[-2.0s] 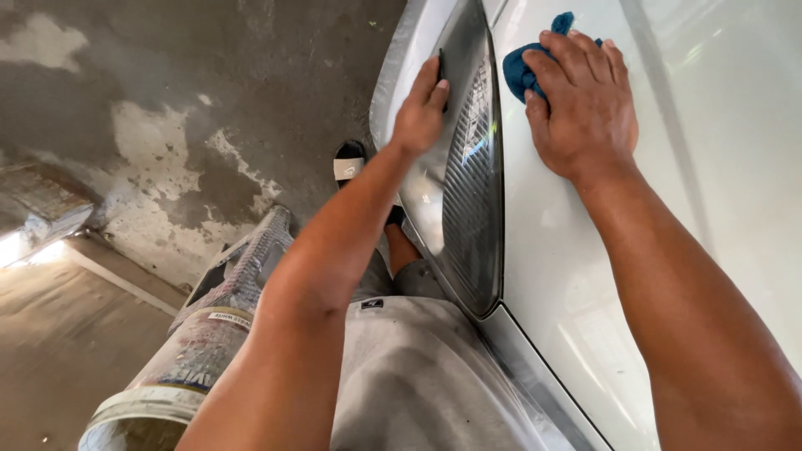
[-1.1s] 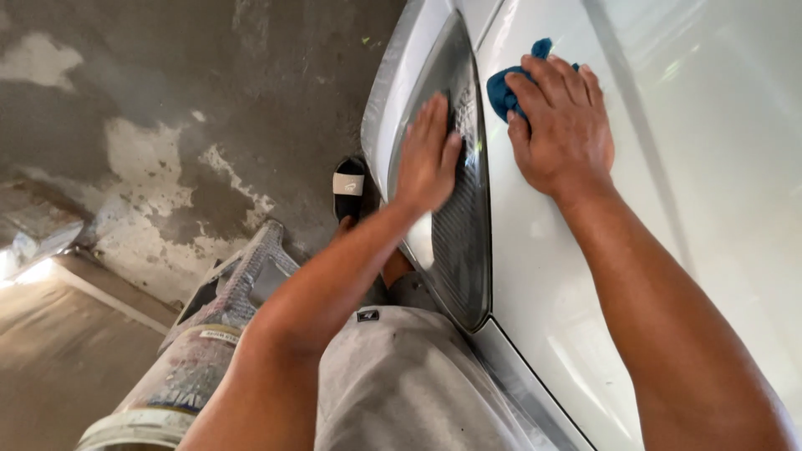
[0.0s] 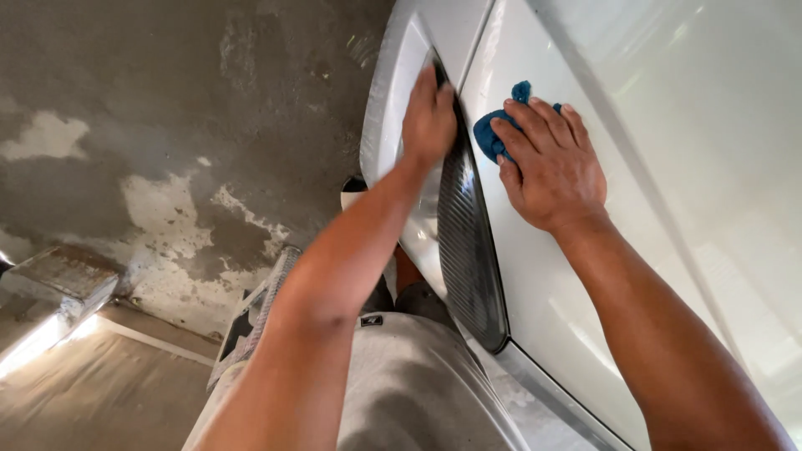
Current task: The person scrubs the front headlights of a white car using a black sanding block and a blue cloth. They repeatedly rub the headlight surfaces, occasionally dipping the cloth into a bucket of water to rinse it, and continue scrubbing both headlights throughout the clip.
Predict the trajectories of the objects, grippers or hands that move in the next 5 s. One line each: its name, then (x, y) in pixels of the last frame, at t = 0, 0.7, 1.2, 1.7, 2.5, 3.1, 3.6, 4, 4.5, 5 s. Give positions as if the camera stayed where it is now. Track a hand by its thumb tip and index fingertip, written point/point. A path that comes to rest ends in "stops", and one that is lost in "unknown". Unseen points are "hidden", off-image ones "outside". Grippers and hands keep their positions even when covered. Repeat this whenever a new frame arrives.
black sanding block: (439, 78) (454, 156) (460, 193) (460, 183) (472, 287) (470, 282) (468, 279) (457, 249) (443, 211) (429, 173)
left hand: (446, 84)/(430, 61) (473, 188)/(450, 143) (482, 224)/(461, 182) (494, 227)/(466, 181) (514, 324)/(482, 269) (512, 311)/(481, 256) (512, 317)/(478, 260) (500, 197)/(455, 146) (494, 163)/(448, 118) (467, 201)/(424, 158)

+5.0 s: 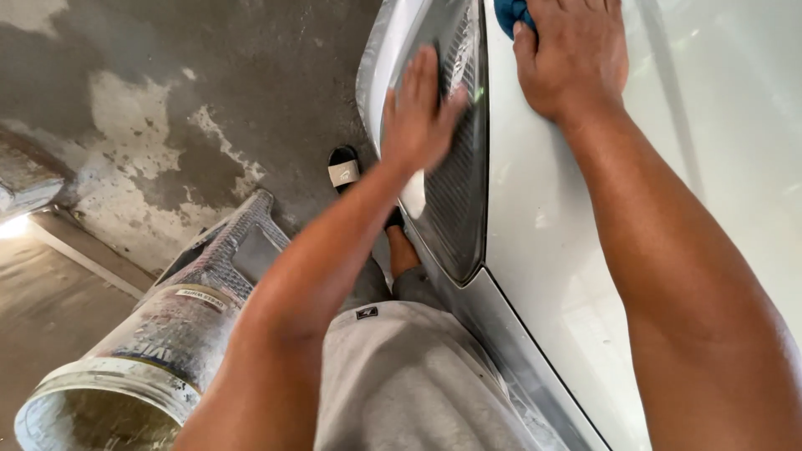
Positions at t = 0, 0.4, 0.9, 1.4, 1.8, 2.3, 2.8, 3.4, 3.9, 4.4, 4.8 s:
black sanding block: (432, 69) (427, 187) (424, 207) (425, 177) (410, 88) (404, 93) (408, 103) (408, 118) (343, 193) (323, 191) (331, 132)
blue cloth: (515, 11) (513, 13) (518, 12) (518, 15) (520, 12) (520, 13) (521, 13) (434, 94) (387, 137) (405, 50) (438, 45)
left hand: (468, 106)/(430, 58) (469, 223)/(435, 165) (462, 241)/(428, 186) (460, 203)/(422, 151) (431, 99)/(402, 76) (425, 97)/(396, 81) (425, 111)/(399, 94) (422, 131)/(400, 106) (325, 187)/(345, 170) (297, 187)/(326, 168) (308, 128)/(329, 109)

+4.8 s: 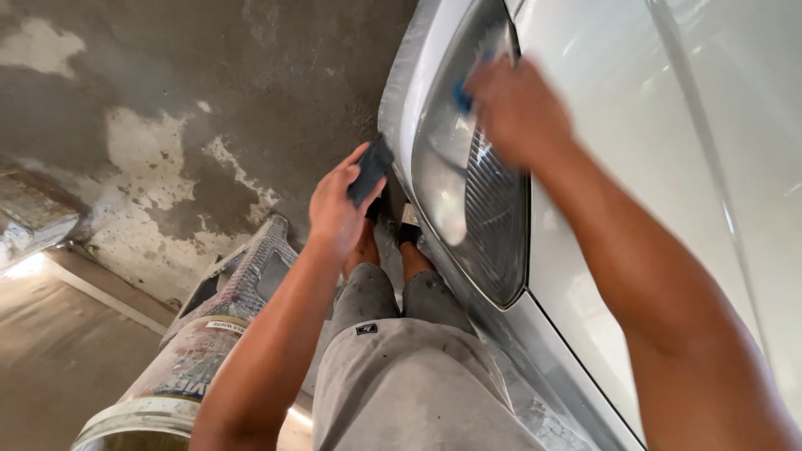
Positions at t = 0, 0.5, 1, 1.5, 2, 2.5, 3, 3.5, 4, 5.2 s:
black sanding block: (368, 172) (423, 122) (470, 216) (487, 225) (492, 238) (495, 234) (499, 230) (502, 226) (498, 155) (501, 139)
blue cloth: (471, 90) (470, 242) (567, 127) (568, 127) (568, 124) (570, 126) stops
left hand: (348, 170)/(365, 150) (417, 141)/(420, 116) (507, 254)/(477, 200) (521, 270)/(494, 210) (529, 279)/(505, 216) (535, 307)/(509, 240) (540, 302)/(512, 235) (539, 285)/(511, 222) (531, 211)/(499, 156) (532, 179)/(501, 121)
right hand: (472, 110)/(469, 101) (502, 255)/(474, 233) (559, 155)/(571, 113) (562, 161)/(557, 125) (561, 155)/(560, 119) (561, 156)/(560, 121) (562, 150)/(564, 115) (567, 150)/(566, 119) (566, 148)/(567, 113) (564, 158)/(565, 120)

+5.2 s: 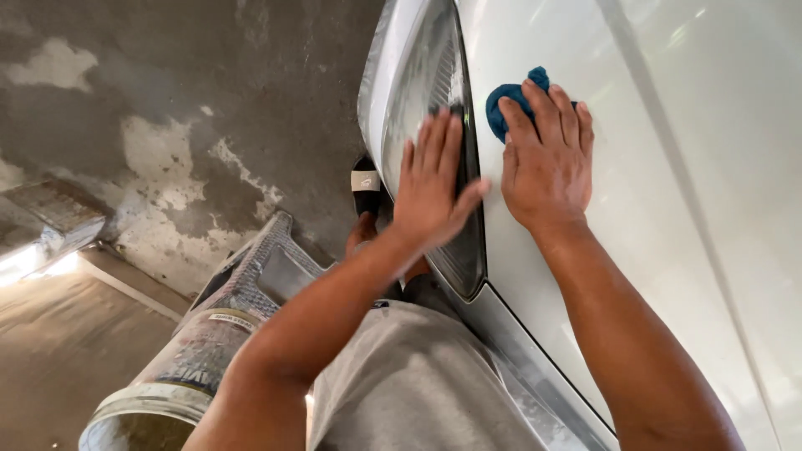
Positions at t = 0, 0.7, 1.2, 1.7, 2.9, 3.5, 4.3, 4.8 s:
black sanding block: (447, 125) hidden hidden hidden (299, 197) (301, 202) (412, 218) (390, 189)
blue cloth: (515, 106) (513, 114) (514, 119) (513, 123) hidden (385, 196) (462, 193) (452, 194)
left hand: (482, 165)/(447, 106) (477, 75)/(440, 34) (476, 36)/(437, 9) (474, 50)/(439, 14) (279, 204)/(296, 181) (283, 207)/(304, 186) (445, 248)/(408, 214) (426, 215)/(393, 187)
right hand: (509, 142)/(505, 102) (508, 152)/(504, 110) (509, 155)/(506, 115) (510, 155)/(505, 119) (403, 184)/(399, 172) (395, 228)/(391, 211) (465, 219)/(453, 192) (459, 214)/(451, 192)

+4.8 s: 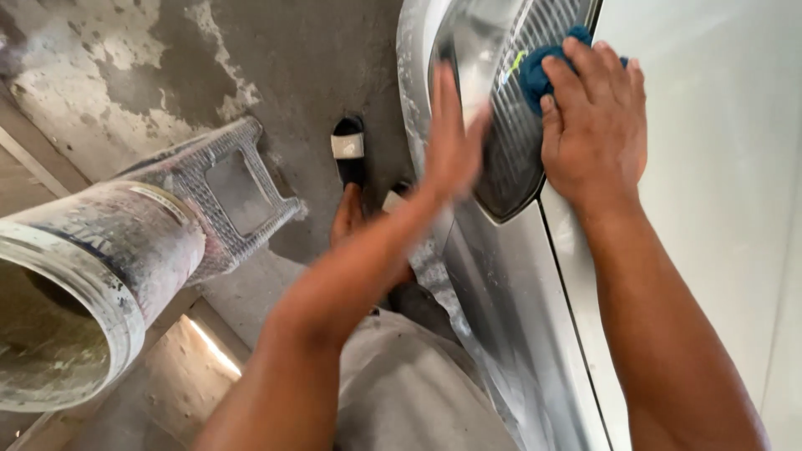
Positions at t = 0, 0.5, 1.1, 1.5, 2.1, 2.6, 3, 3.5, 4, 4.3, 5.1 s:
black sanding block: (449, 73) (448, 114) (466, 157) (476, 143) (474, 61) (460, 48) (477, 84) (488, 55) (494, 58) (493, 37) outside
left hand: (485, 112)/(445, 78) (489, 145)/(444, 105) (507, 190)/(456, 142) (515, 198)/(467, 136) (513, 106)/(465, 52) (500, 80)/(456, 40) (515, 128)/(469, 66) (517, 109)/(482, 41) (522, 114)/(489, 43) (527, 105)/(487, 34) (536, 47)/outside

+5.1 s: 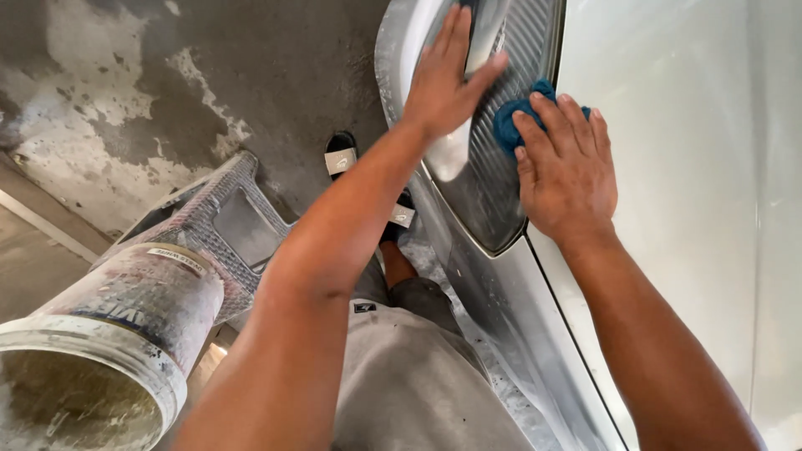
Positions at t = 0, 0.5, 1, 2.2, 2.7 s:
black sanding block: (464, 23) (454, 23) (462, 0) (417, 112) (349, 167)
blue cloth: (524, 120) (523, 125) (522, 129) (514, 92) (409, 62)
left hand: (502, 84)/(462, 25) (489, 53)/(450, 15) (496, 32)/outside (423, 139)/(416, 106) (343, 179)/(345, 158)
right hand: (521, 153)/(519, 118) (518, 160)/(516, 124) (519, 160)/(517, 125) (510, 120)/(510, 81) (411, 98)/(410, 76)

